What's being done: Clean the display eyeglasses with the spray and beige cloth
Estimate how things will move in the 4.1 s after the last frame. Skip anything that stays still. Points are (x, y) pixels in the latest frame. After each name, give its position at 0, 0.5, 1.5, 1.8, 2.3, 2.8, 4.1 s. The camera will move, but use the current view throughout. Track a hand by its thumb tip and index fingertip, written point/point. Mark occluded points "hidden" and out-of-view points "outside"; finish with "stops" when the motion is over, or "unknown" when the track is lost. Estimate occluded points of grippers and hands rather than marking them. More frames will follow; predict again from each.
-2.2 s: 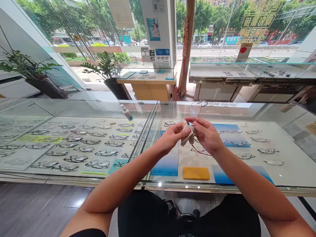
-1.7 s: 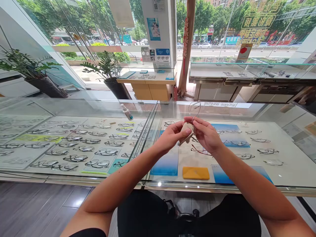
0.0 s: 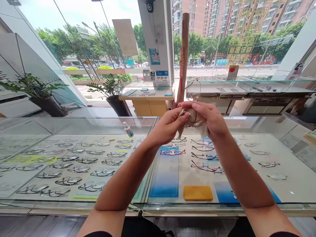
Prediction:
beige cleaning cloth: (191, 119) (188, 128) (190, 126) (189, 125) (180, 116) (175, 114) (173, 112)
thin round metal-frame eyeglasses: (191, 102) (188, 101) (189, 103) (186, 101) (185, 107) (183, 112) (179, 117)
left hand: (195, 115)/(192, 122) (192, 113)/(187, 120) (193, 115)/(190, 118) (190, 113)/(187, 119) (176, 104)/(179, 111) (175, 103)/(179, 110) (173, 101)/(177, 108)
right hand: (191, 104)/(182, 106) (186, 104)/(178, 106) (188, 104)/(181, 106) (186, 104)/(183, 106) (192, 102)/(190, 104) (183, 110)/(182, 111) (178, 116)/(179, 117)

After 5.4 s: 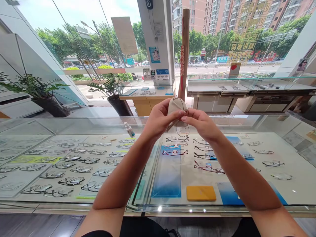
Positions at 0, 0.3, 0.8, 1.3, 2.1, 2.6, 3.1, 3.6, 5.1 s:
beige cleaning cloth: (176, 109) (174, 111) (176, 112) (176, 112) (174, 114) (179, 110) (177, 111) (156, 114) (152, 107)
thin round metal-frame eyeglasses: (181, 117) (180, 117) (186, 117) (184, 119) (184, 121) (186, 118) (190, 118) (198, 111) (186, 98)
left hand: (187, 113)/(182, 107) (186, 105)/(178, 111) (177, 104)/(179, 111) (187, 107)/(180, 111) (182, 103)/(178, 113) (190, 110)/(184, 108) (168, 94)/(173, 104) (164, 95)/(160, 104) (177, 108)/(166, 94)
right hand: (180, 117)/(181, 121) (177, 120)/(177, 122) (183, 117)/(184, 121) (181, 119)/(181, 122) (178, 122)/(180, 124) (184, 118)/(185, 120) (186, 113)/(188, 117) (200, 106)/(200, 109) (198, 109)/(203, 92)

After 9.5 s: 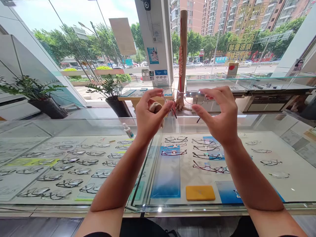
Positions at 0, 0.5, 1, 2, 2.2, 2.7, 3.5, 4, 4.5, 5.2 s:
beige cleaning cloth: (155, 107) (155, 107) (156, 107) (153, 110) (153, 110) (153, 112) (152, 112) (154, 111) (157, 110) (163, 113)
thin round metal-frame eyeglasses: (182, 97) (181, 97) (182, 97) (180, 95) (180, 95) (180, 95) (178, 96) (179, 96) (179, 97) (183, 106)
left hand: (175, 103)/(163, 93) (174, 103)/(162, 93) (176, 103)/(163, 94) (173, 103)/(157, 91) (174, 103)/(158, 92) (173, 104)/(155, 92) (172, 107)/(153, 90) (175, 106)/(157, 89) (175, 105)/(159, 89) (184, 110)/(171, 94)
right hand: (193, 105)/(198, 92) (193, 106)/(197, 92) (193, 106)/(196, 92) (194, 105)/(196, 86) (195, 104)/(196, 87) (195, 105)/(198, 84) (209, 95)/(200, 92) (209, 96)/(201, 93) (206, 96)/(200, 95) (195, 104)/(192, 102)

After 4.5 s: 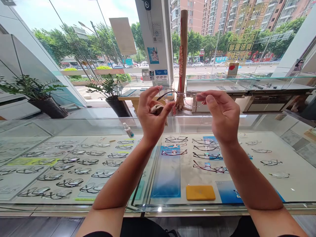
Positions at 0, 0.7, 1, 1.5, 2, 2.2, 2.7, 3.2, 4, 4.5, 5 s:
beige cleaning cloth: (157, 110) (164, 113) (166, 114) (165, 116) (172, 126) (164, 121) (172, 154) (175, 158) (172, 149) (164, 133) (164, 124)
thin round metal-frame eyeglasses: (180, 97) (183, 106) (185, 109) (187, 106) (185, 105) (180, 110) (181, 159) (181, 162) (175, 162) stops
dark red-frame eyeglasses: (174, 152) (174, 152) (174, 152) (174, 152) (174, 152) (174, 152) (174, 152) (174, 152) (179, 152) (179, 129) (174, 105)
left hand: (175, 105)/(160, 89) (185, 110)/(172, 94) (188, 115)/(177, 96) (185, 109)/(179, 108) (190, 110)/(185, 111) (182, 111)/(177, 114) (175, 158)/(174, 161) (175, 160)/(174, 163) (174, 151)/(174, 153) (177, 127)/(174, 129) (176, 107)/(173, 111)
right hand: (207, 96)/(201, 95) (195, 104)/(192, 102) (191, 110)/(190, 112) (191, 105)/(191, 107) (186, 110)/(182, 111) (191, 114)/(187, 117) (208, 129)/(212, 138) (204, 132)/(209, 140) (203, 133)/(209, 141) (200, 122)/(208, 133) (184, 111)/(185, 119)

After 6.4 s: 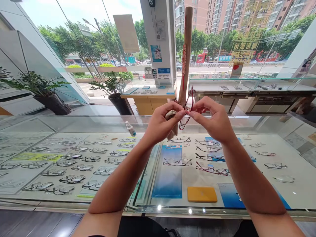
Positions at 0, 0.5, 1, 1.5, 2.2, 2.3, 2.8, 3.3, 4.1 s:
beige cleaning cloth: (172, 125) (172, 125) (172, 125) (170, 122) (169, 121) (168, 120) (162, 116) (169, 121) (168, 127)
dark red-frame eyeglasses: (188, 109) (188, 110) (189, 109) (186, 108) (183, 106) (183, 105) (177, 100) (181, 106) (184, 112)
left hand: (189, 112)/(184, 116) (189, 112)/(186, 116) (188, 111)/(185, 116) (184, 112)/(183, 116) (184, 108)/(180, 112) (181, 106)/(179, 110) (168, 96)/(167, 101) (182, 107)/(179, 110) (186, 113)/(182, 116)
right hand: (190, 113)/(191, 113) (191, 112)/(192, 114) (199, 111)/(200, 113) (214, 97)/(209, 98) (191, 111)/(184, 106) (193, 110)/(185, 105) (192, 111)/(190, 114) (180, 117)/(179, 109) (178, 121)/(176, 117)

